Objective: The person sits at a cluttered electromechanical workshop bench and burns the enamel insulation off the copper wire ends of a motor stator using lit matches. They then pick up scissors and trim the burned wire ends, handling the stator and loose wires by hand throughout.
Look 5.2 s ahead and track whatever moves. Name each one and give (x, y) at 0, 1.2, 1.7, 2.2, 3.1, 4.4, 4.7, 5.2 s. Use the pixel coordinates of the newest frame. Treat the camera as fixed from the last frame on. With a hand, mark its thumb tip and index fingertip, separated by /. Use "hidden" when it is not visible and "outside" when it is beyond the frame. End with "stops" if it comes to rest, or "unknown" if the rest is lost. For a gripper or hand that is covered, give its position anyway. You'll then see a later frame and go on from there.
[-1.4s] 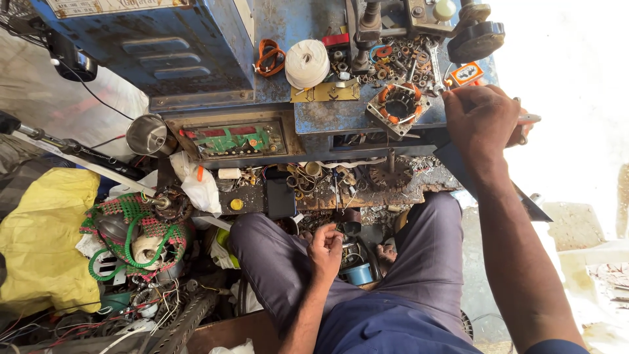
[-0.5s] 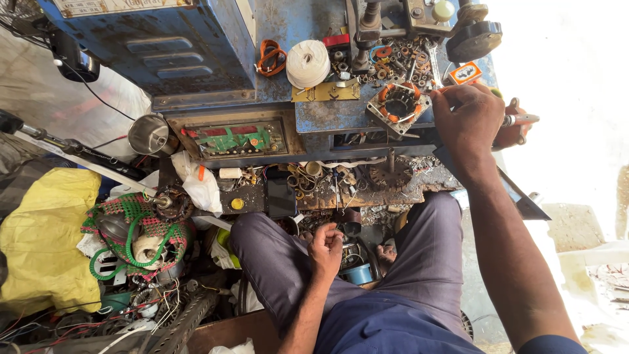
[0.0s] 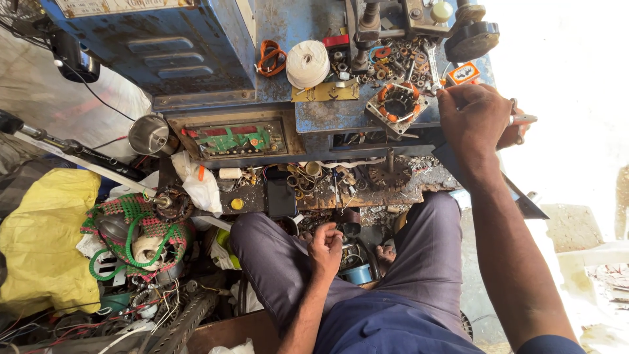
left hand: (339, 236)/(334, 225) (338, 235)/(334, 223) (338, 175)/(335, 167) (387, 136)/(406, 102) (410, 129)/(421, 114) (416, 132)/(422, 123) stops
right hand: (443, 93)/(448, 92) (492, 130)/(488, 129) (401, 215)/(405, 203) (402, 143)/(430, 115) (420, 143)/(422, 139) (425, 136)/(428, 126) (435, 155)/(433, 150) (449, 133)/(461, 119)

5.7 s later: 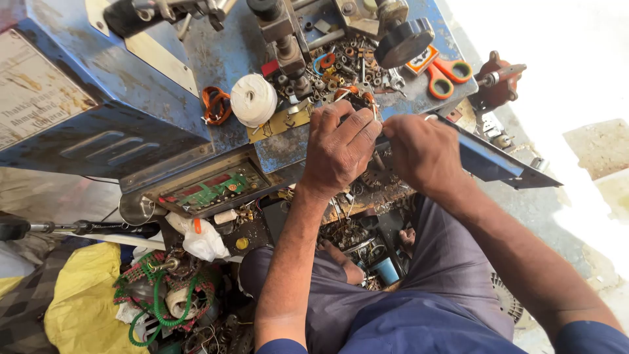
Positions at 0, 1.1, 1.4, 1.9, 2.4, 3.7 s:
left hand: (374, 134)/(377, 122) (378, 140)/(378, 125) (377, 137)/(378, 123) (375, 134)/(377, 123) (374, 132)/(374, 120) (369, 122)/(369, 115)
right hand: (392, 130)/(391, 126) (388, 134)/(387, 126) (395, 126)/(389, 139) (392, 130)/(397, 129) (388, 129)/(387, 138) (394, 126)/(389, 124)

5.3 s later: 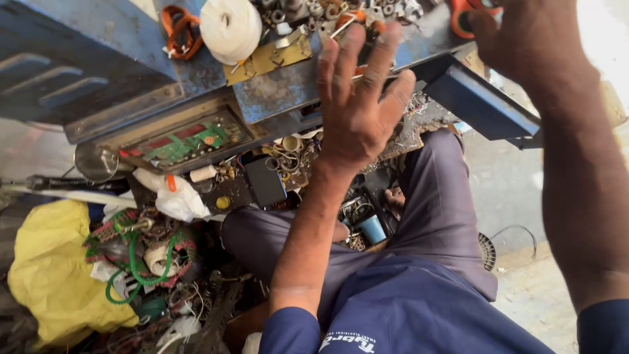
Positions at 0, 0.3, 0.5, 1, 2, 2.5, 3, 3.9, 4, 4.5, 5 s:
orange-handled scissors: (468, 12) (482, 20) (488, 15) (479, 64) (427, 124) outside outside stops
left hand: (406, 79)/(408, 74) (402, 102)/(400, 91) (416, 105)/(393, 85) (391, 98)/(379, 90) (385, 101)/(381, 99) (280, 65)/(275, 63) (336, 57)/(335, 39) (391, 69)/(385, 64) (393, 71)/(386, 64) (374, 69)/(374, 59) (386, 68)/(387, 61)
right hand: (487, 19)/(491, 1) (500, 35)/(490, 3) (497, 40)/outside (491, 76)/(472, 44) (453, 137)/(414, 114) (490, 5)/outside (392, 75)/(407, 49) (408, 70)/(401, 61) (405, 75)/(401, 65) (392, 83)/(396, 66) (406, 73)/(408, 67)

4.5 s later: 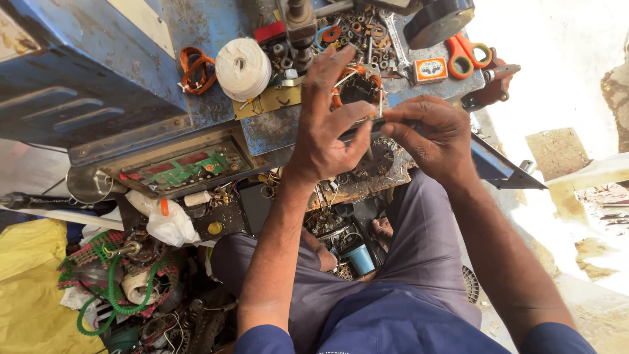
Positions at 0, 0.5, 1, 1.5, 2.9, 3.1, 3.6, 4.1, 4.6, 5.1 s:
right hand: (386, 130)/(390, 116) (399, 122)/(401, 117) (389, 120)/(385, 98) (385, 119)/(383, 108) (382, 123)/(385, 106) (378, 117)/(382, 108) (387, 121)/(386, 106) (385, 120)/(384, 105) (386, 123)/(386, 100) (382, 113)/(381, 105)

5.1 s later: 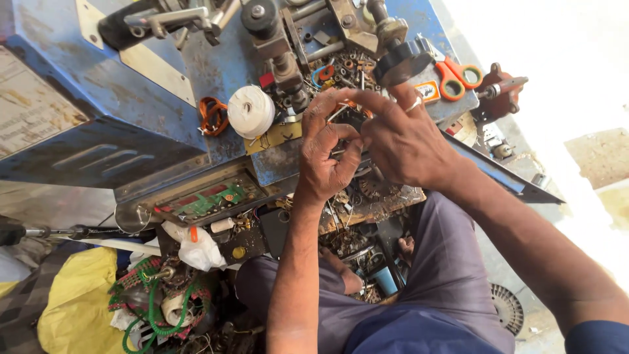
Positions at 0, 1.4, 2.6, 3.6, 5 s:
left hand: (359, 139)/(355, 138) (357, 140)/(356, 139) (359, 147)/(358, 145) (380, 137)/(371, 124) (364, 146)/(359, 141)
right hand: (370, 142)/(367, 135) (366, 149)/(366, 136) (373, 148)/(372, 135) (385, 126)/(385, 109) (384, 126)/(380, 121)

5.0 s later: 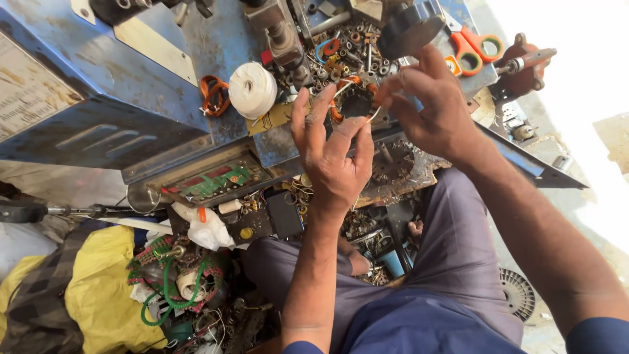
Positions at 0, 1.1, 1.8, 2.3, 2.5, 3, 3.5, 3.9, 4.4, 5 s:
motor stator with copper windings: (355, 103) (355, 103) (355, 103) (350, 98) (345, 100) (359, 93) stops
left hand: (367, 126)/(362, 120) (364, 130)/(363, 120) (284, 155)/(272, 136) (315, 151)/(307, 124) (317, 155)/(312, 134) (355, 112)/(344, 118) (374, 117)/(376, 103) (379, 106)/(377, 99) (375, 108)/(374, 107) (378, 110)/(374, 110)
right hand: (390, 104)/(385, 99) (378, 103)/(381, 89) (392, 132)/(392, 104) (363, 129)/(353, 109) (373, 116)/(355, 100) (376, 130)/(383, 127) (402, 120)/(404, 113) (396, 111)/(398, 100) (401, 111)/(397, 107) (446, 91)/(444, 84)

